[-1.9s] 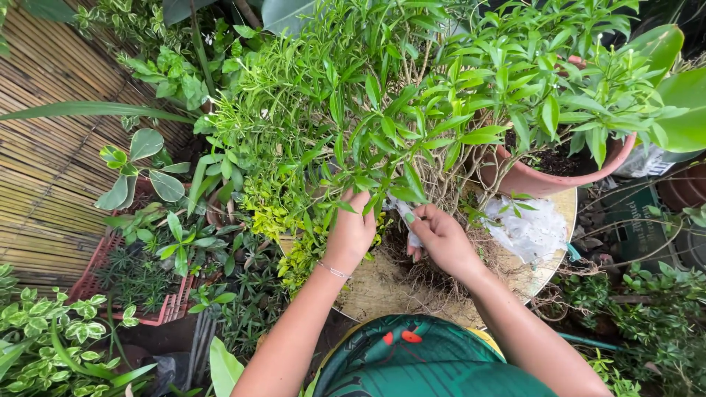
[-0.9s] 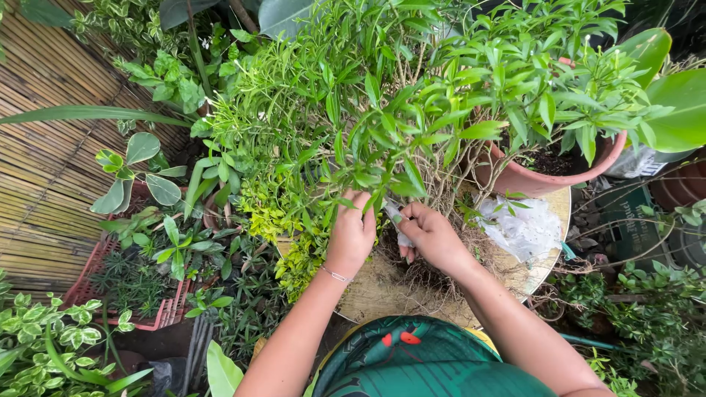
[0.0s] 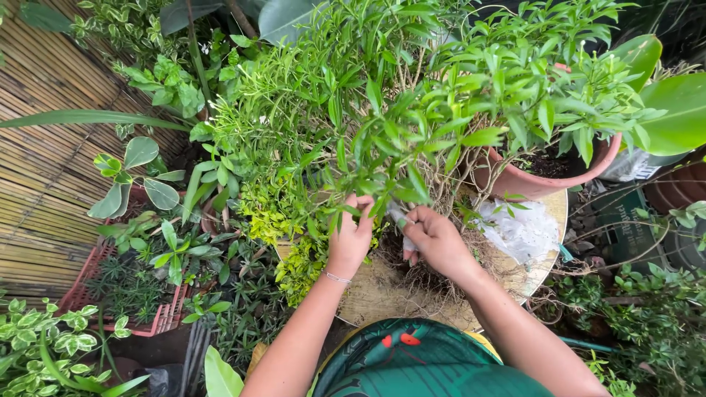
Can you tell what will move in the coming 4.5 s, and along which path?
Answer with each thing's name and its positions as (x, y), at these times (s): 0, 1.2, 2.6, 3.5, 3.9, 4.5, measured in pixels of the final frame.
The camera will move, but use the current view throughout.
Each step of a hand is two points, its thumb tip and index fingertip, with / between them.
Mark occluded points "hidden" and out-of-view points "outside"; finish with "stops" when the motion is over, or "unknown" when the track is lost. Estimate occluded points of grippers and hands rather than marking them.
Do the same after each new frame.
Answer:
small knife with pale handle: (403, 225) (401, 228) (465, 256) (486, 248) (493, 240) (502, 238)
left hand: (374, 207)/(371, 203) (367, 201)/(367, 194) (395, 287)/(391, 279) (422, 258)/(422, 249) (464, 231)/(463, 221) (454, 211)/(444, 196)
right hand: (404, 226)/(404, 232) (406, 236)/(407, 241) (473, 264)/(469, 268) (494, 261)/(491, 259) (502, 256)/(498, 253) (515, 248)/(506, 244)

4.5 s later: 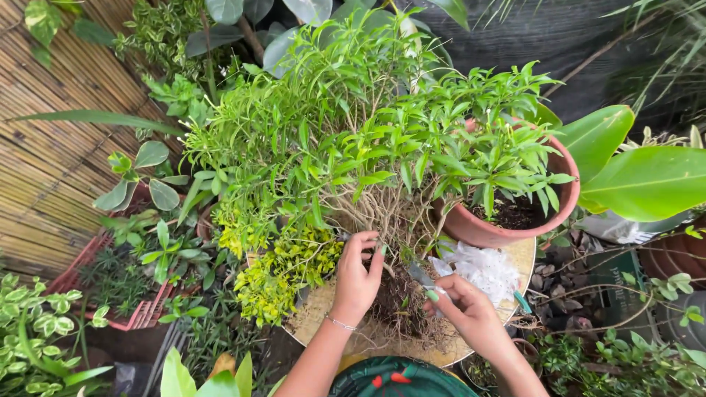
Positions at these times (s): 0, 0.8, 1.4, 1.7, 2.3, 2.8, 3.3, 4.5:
small knife with pale handle: (427, 286) (407, 290) (404, 290) (403, 289) (389, 278) (400, 250) (390, 269) (370, 273)
left hand: (381, 251)/(373, 235) (374, 268)/(369, 244) (383, 275)/(373, 241) (384, 271)/(375, 244) (366, 261)/(363, 242) (360, 250)/(345, 227) (351, 242)/(348, 226) (348, 283)/(349, 281)
right hand: (436, 298)/(431, 292) (418, 302)/(413, 295) (413, 301)/(408, 294) (412, 304)/(407, 300) (397, 286)/(398, 283) (401, 266)/(397, 240) (397, 276)/(391, 264) (379, 282)/(374, 255)

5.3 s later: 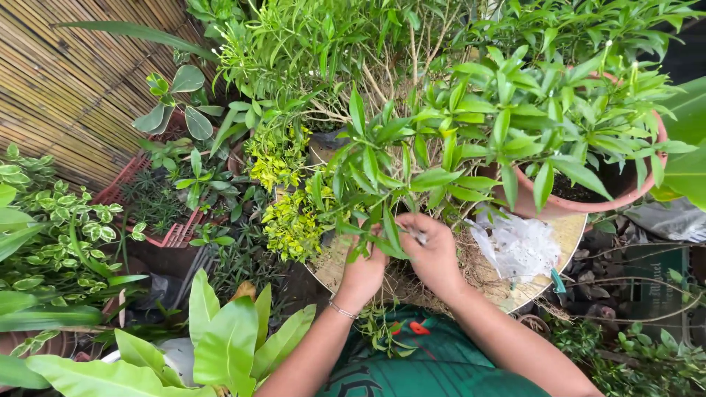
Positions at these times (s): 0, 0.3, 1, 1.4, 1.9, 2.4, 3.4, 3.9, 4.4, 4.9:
small knife with pale handle: (416, 235) (517, 274) (536, 281) (444, 265) (385, 153) (378, 122) (421, 213) (403, 214) (396, 222) (389, 213)
thin leafy plant cutting: (381, 325) (375, 316) (375, 322) (360, 319) (369, 330) (369, 322) (365, 309) (370, 312) stops
left hand: (384, 241)/(384, 224) (379, 238)/(383, 233) (378, 231)/(391, 223) (369, 234)/(375, 223) (376, 224)/(378, 201) (376, 218)/(378, 186) (376, 205)/(375, 196) (375, 220)/(375, 211) (378, 220)/(383, 226) (380, 221)/(383, 232)
right hand: (401, 235)/(393, 223) (488, 277)/(483, 271) (542, 293)/(530, 268) (464, 277)/(438, 240) (396, 156)/(373, 139) (376, 129)/(363, 124) (429, 226)/(410, 225) (414, 225)/(410, 213) (403, 231)/(399, 214) (406, 235)/(401, 215)

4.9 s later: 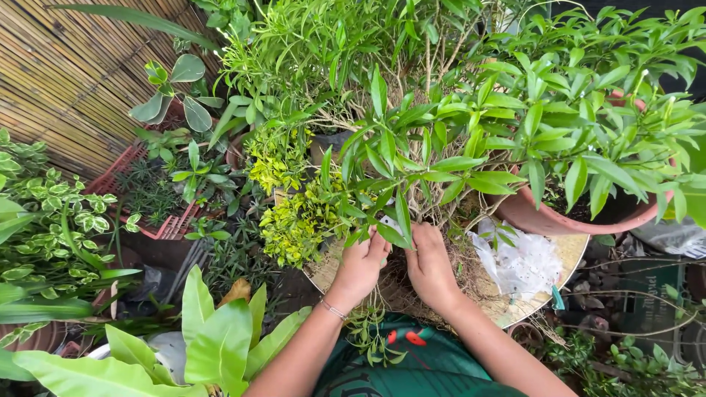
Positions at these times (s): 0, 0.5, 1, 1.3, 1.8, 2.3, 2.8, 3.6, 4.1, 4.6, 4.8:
small knife with pale handle: (393, 226) (395, 222) (406, 229) hidden hidden hidden hidden hidden hidden hidden hidden
left hand: (383, 233)/(386, 244) (386, 233)/(386, 244) (383, 237)/(386, 231) (383, 236)/(388, 234) (382, 234)/(384, 236) (384, 241)/(382, 232) (390, 242)/(385, 233) (393, 249)/(386, 243) (389, 250)/(383, 245) (387, 245)/(383, 238) (384, 243)/(386, 231)
right hand: (409, 249)/(405, 228) (408, 243)/(407, 227) (417, 236)/(410, 231) (416, 226)/(410, 236) (413, 228)/(403, 238) (415, 251)/(414, 234) (427, 260)/(423, 232) (426, 236)/(423, 230) (423, 238)/(419, 235) (426, 226)/(419, 226) (423, 233)/(417, 223)

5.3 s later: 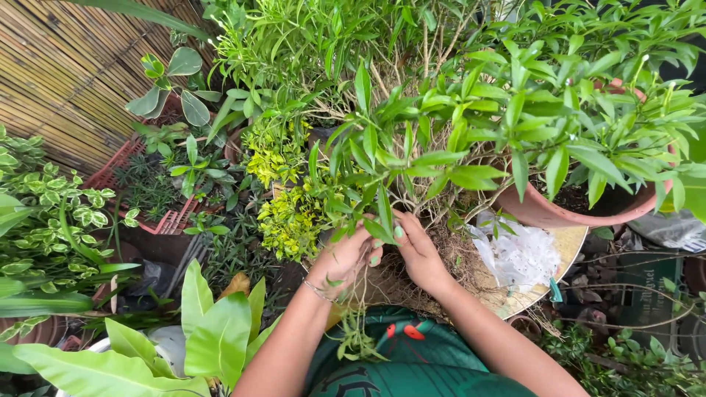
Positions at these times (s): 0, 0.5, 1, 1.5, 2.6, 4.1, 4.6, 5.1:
small knife with pale handle: hidden hidden hidden (402, 211) (395, 206) hidden hidden (414, 231)
thin leafy plant cutting: (353, 320) (328, 317) (327, 319) (326, 317) (326, 312) (449, 303) (446, 306) (446, 311)
left hand: (376, 223)/(380, 230) (361, 223)/(379, 231) (358, 223)/(377, 234) (343, 231)/(364, 236) (374, 230)/(392, 233) (419, 240)/(424, 233) (430, 239)/(441, 236) (431, 244)/(441, 235)
right hand: (394, 231)/(387, 212) (387, 234)/(378, 220) (387, 234)/(380, 216) (409, 218)/(399, 218) (398, 215)/(386, 214) (460, 240)/(452, 222) (459, 232)/(443, 223) (444, 229)/(440, 201)

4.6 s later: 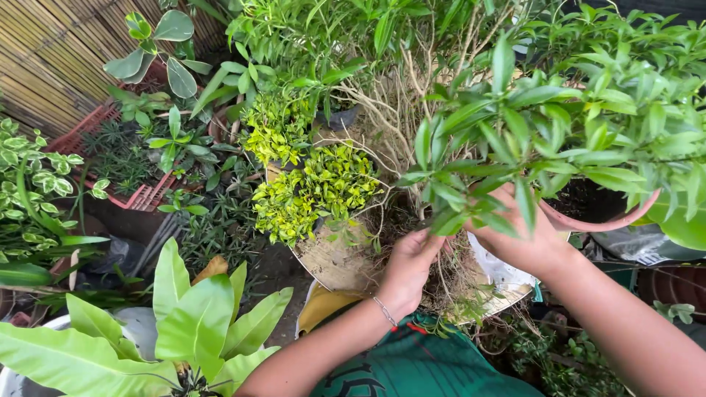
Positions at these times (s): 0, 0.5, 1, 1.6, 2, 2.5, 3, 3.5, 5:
small knife with pale handle: hidden (435, 226) (433, 216) (431, 203) (434, 205) (427, 204) hidden hidden (421, 195)
right hand: (477, 230)/(464, 221) (465, 226)/(465, 197) (477, 224)/(470, 210) (451, 206)/(453, 196) (455, 208)/(456, 204) (453, 205)/(452, 195) (478, 220)/(461, 207) (467, 218)/(448, 206) (462, 206)/(466, 198)

